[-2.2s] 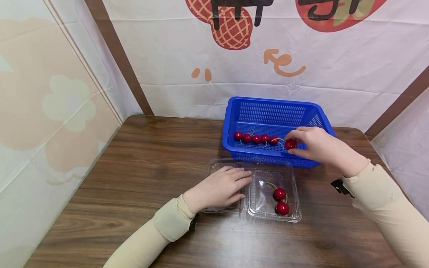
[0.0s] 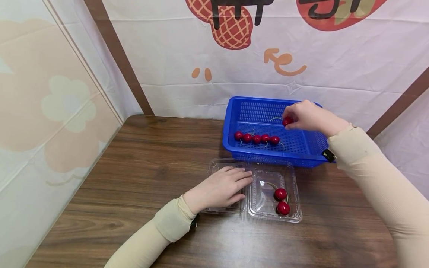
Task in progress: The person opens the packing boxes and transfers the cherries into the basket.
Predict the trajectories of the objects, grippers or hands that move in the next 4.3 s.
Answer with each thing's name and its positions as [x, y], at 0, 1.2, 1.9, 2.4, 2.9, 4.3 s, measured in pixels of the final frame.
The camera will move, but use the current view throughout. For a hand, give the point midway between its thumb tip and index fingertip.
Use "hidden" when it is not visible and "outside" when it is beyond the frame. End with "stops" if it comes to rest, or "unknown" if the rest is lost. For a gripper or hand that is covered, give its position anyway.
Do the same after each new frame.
red cherry with stem: [288, 121] [286, 122] [285, 123] [282, 126] [283, 130] [282, 139]
right hand: [276, 125] [276, 124] [274, 126] [273, 127] [274, 131] [274, 140]

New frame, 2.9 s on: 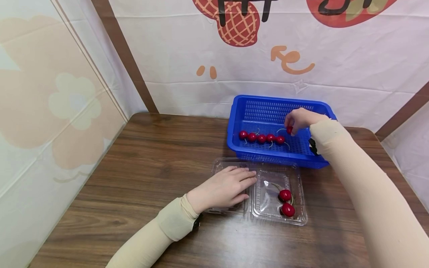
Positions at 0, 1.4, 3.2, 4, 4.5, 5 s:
red cherry with stem: [290, 130] [288, 140] stops
right hand: [280, 131] [279, 140] [281, 127] [284, 131] [287, 140] [287, 148]

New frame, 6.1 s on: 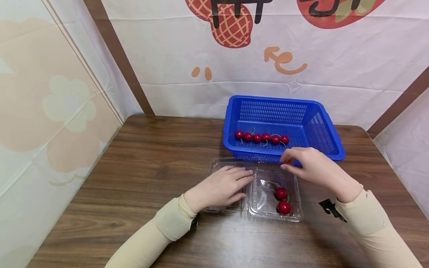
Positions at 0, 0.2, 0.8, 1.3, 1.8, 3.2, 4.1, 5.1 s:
red cherry with stem: [282, 194] [282, 194] [282, 194] [282, 194] [278, 189] [276, 186] [275, 184] [277, 179]
right hand: [272, 165] [272, 171] [270, 184] [270, 189] [267, 190] [264, 188] [263, 187] [265, 182]

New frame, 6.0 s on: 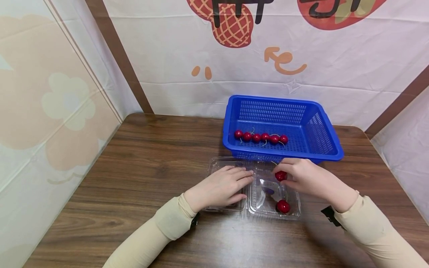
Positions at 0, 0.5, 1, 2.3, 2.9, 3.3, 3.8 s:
red cherry with stem: [281, 175] [282, 173] [283, 167] [288, 141] [289, 130] [289, 126] [285, 122]
right hand: [269, 179] [269, 176] [270, 171] [275, 145] [277, 134] [277, 129] [274, 125]

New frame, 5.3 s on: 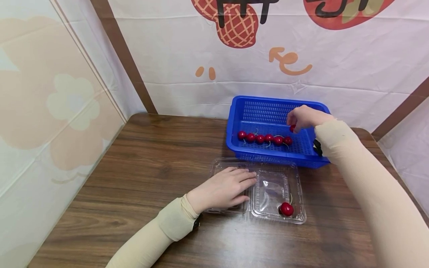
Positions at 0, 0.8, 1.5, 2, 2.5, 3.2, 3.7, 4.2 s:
red cherry with stem: [293, 128] [294, 133] [295, 139] stops
right hand: [282, 129] [284, 134] [285, 139] [285, 140] [284, 141] [283, 141] [284, 140] [286, 134]

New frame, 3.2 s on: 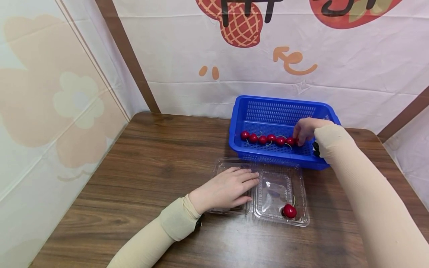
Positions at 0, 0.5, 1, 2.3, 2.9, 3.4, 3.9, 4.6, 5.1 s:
right hand: [287, 142] [287, 141] [290, 134] [294, 134] [294, 144] [291, 152] [291, 161] [288, 176] [283, 192]

